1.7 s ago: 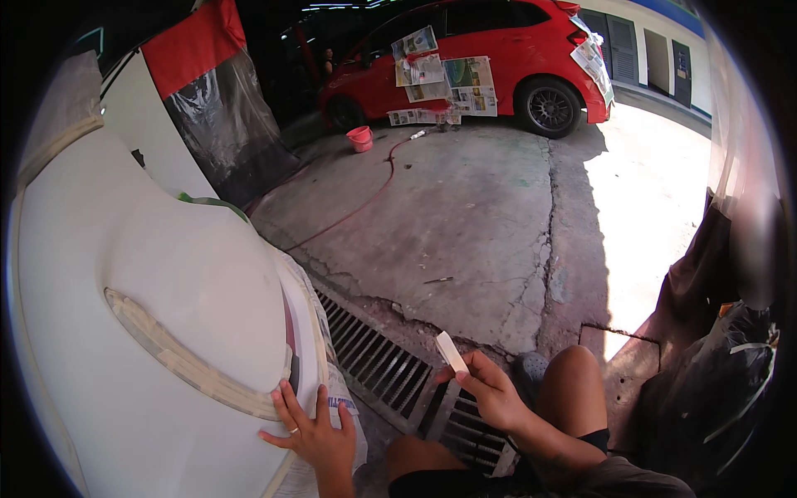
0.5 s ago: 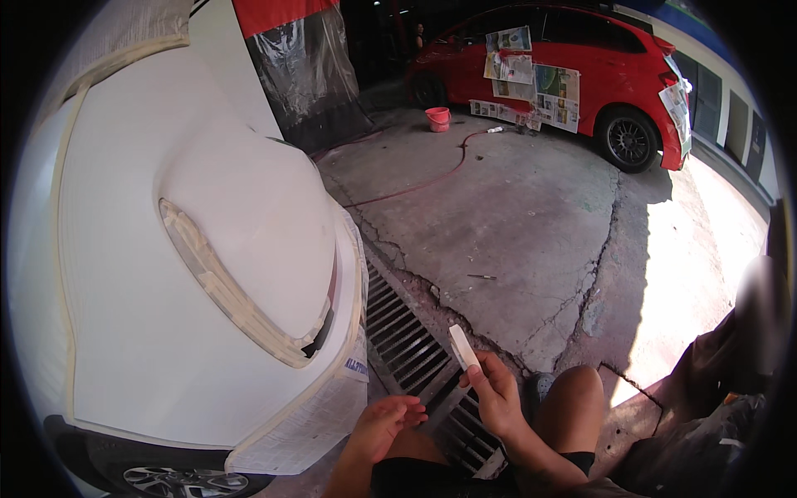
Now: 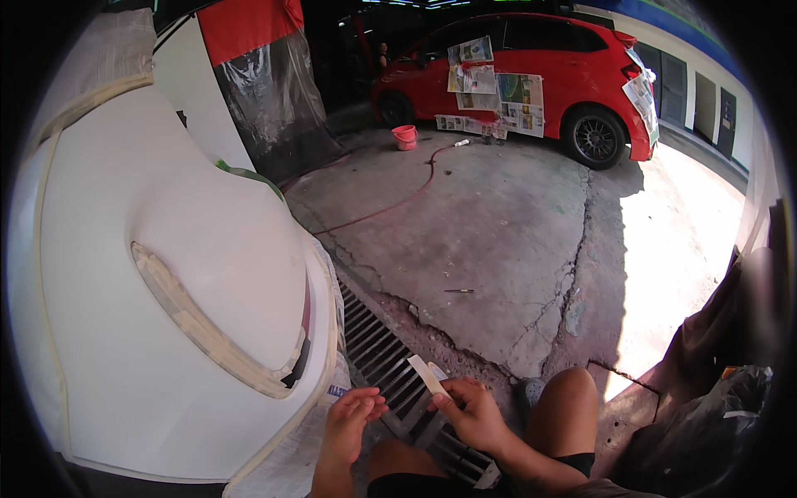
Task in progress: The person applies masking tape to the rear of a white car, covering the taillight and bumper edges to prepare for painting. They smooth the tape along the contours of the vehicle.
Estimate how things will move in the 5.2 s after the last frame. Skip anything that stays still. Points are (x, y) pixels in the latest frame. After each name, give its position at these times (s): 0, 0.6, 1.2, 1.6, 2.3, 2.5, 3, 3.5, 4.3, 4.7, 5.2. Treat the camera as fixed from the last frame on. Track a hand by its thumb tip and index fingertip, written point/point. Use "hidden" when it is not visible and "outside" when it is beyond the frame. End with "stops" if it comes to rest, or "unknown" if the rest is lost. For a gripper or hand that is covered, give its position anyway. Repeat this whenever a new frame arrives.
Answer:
roll of beige masking tape: (430, 380) (434, 391) (461, 375) (416, 374) (393, 353) (392, 332) (383, 302) (348, 325) (334, 298) (327, 301) (319, 302)
torn strip of masking tape: hidden hidden hidden hidden hidden hidden (378, 393) (358, 379) (328, 365) (313, 368) (306, 369)
left hand: (370, 400)/(374, 389) (402, 393)/(404, 383) (371, 376)/(375, 371) (364, 405)/(366, 401) (350, 399)/(349, 396) (346, 385)/(344, 385) (372, 414)/(355, 406) (359, 400)/(333, 394) (321, 402)/(315, 394) (305, 406)/(304, 392) (304, 402)/(297, 391)
right hand: (436, 397)/(435, 397) (437, 415)/(435, 405) (445, 383)/(439, 330) (411, 367)/(391, 335) (388, 344)/(366, 332) (377, 326)/(353, 310) (383, 330)/(376, 321) (373, 365)/(366, 356) (340, 343)/(338, 338) (332, 341)/(322, 339) (326, 341)/(316, 342)

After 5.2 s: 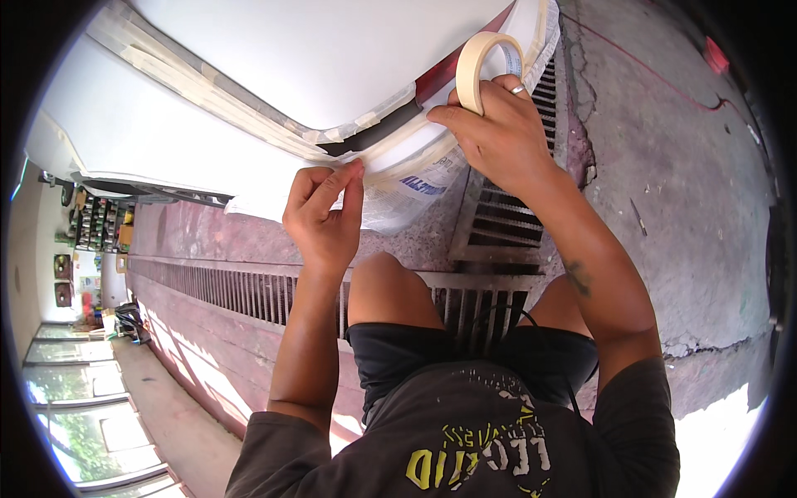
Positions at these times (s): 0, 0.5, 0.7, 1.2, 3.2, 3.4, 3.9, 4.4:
roll of beige masking tape: (488, 71) (483, 63) (484, 61) (487, 60) (557, 104) (535, 112) (509, 82) (469, 74)
left hand: (359, 174)/(356, 159) (355, 172)/(355, 156) (354, 172)/(355, 156) (348, 172)/(349, 159) (345, 160)/(346, 155) (339, 160)/(322, 151) (360, 156)/(336, 154) (363, 147)/(346, 154)
right hand: (454, 124)/(436, 116) (453, 119)/(435, 110) (451, 116)/(434, 110) (445, 114)/(434, 104) (466, 101)/(464, 85) (453, 124)/(453, 113) (426, 126)/(430, 112) (436, 129)/(430, 126)

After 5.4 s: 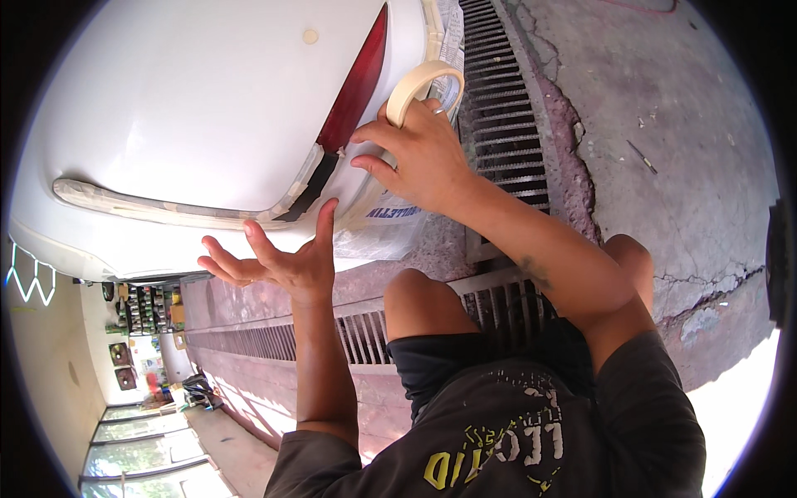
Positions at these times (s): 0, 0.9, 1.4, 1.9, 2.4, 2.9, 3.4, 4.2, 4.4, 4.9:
roll of beige masking tape: (425, 93) (431, 134) (545, 154) (591, 165) (596, 164) (593, 156) (521, 170) (420, 230) (418, 235) (416, 243)
left hand: (332, 200)/(237, 217) (310, 206)/(206, 228) (290, 223)/(279, 186) (296, 197)/(329, 126) (315, 131)/(323, 47) (339, 213)/(322, 170) (341, 236)/(326, 201) (421, 266)/(388, 229) (423, 275)/(387, 237) (407, 274)/(386, 249)
right hand: (356, 165)/(357, 144) (365, 185)/(358, 140) (461, 165)/(474, 129) (528, 146)/(544, 125) (545, 137)/(553, 124) (554, 141)/(560, 128) (519, 183)/(528, 139) (437, 270)/(422, 240) (433, 277)/(414, 250) (431, 286)/(408, 258)

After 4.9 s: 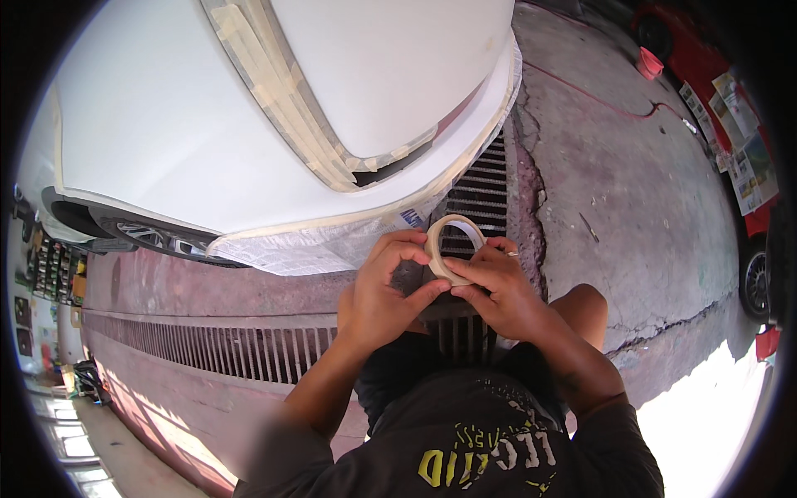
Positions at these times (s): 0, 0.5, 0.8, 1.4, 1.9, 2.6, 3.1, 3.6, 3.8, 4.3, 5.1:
roll of beige masking tape: (456, 249) (455, 263) (463, 261) (461, 259) (513, 157) (508, 135) (494, 109) hidden hidden hidden (577, 144)
left hand: (437, 277)/(427, 248) (421, 267)/(419, 258) (428, 273)/(425, 258) (432, 275)/(425, 263) (354, 201)/(347, 205) (347, 190)/(324, 202) (386, 181)/(329, 131) (407, 148)/(376, 79) (401, 145)/(364, 74) (411, 118)/(440, 48) (400, 138)/(403, 41)
right hand: (456, 293)/(443, 262) (456, 303)/(438, 273) (468, 302)/(452, 275) (465, 301)/(452, 267) (496, 170)/(498, 141) (480, 145)/(484, 133) (468, 128)/(470, 128) (469, 134)/(466, 135) (465, 142)/(463, 138) (452, 140)/(457, 138) (564, 136)/(567, 136)

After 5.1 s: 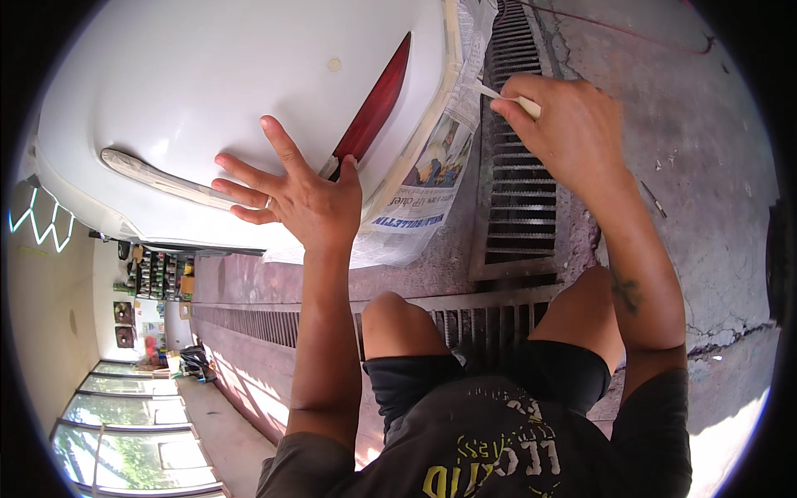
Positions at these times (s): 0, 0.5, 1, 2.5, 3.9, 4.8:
roll of beige masking tape: (526, 107) (462, 213) (424, 243) (416, 134) hidden hidden
left hand: (342, 163)/(268, 113) (393, 235)/(353, 204) (370, 259)/(369, 256) (317, 212)/(309, 219) (347, 176)/(276, 147) (336, 160)/(228, 154)
right hand: (497, 105)/(511, 102) (443, 220)/(451, 219) (401, 257)/(403, 240) (398, 157)/(413, 138) (383, 136)/(405, 118) (371, 156)/(381, 154)

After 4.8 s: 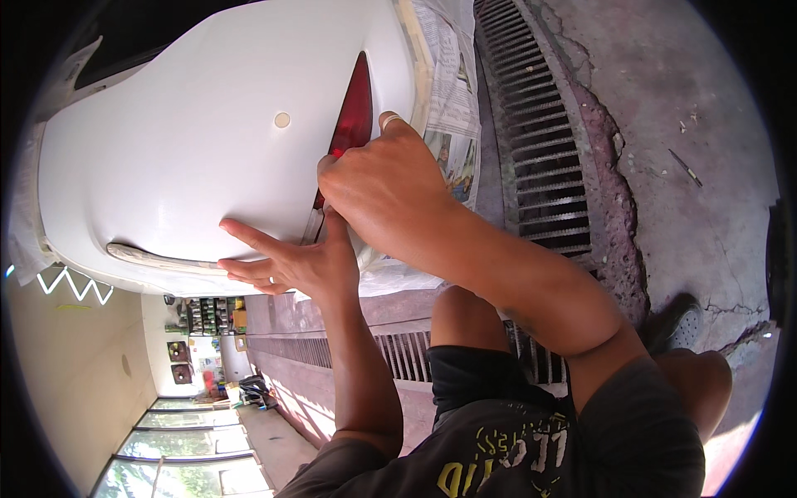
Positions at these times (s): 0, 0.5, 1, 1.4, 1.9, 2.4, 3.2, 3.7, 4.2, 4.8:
roll of beige masking tape: hidden hidden hidden (426, 99) (392, 221) (400, 267) (409, 234) (383, 165) (379, 161) (377, 148)
left hand: (329, 201)/(217, 223) (320, 194)/(225, 160) (325, 196)/(232, 158) (340, 217)/(234, 225) (346, 283)/(301, 259) (363, 289)/(355, 279) (312, 280)/(310, 279) (306, 264)/(306, 265) (306, 259)/(306, 263) (299, 260)/(278, 274)
right hand: (358, 193)/(366, 190) (357, 179)/(363, 184) (393, 8)/(440, 2) (380, 112)/(414, 104) (370, 242)/(381, 220) (388, 293)/(388, 267) (393, 267)/(391, 232) (373, 196)/(380, 175) (368, 192)/(376, 171) (352, 183)/(381, 149)

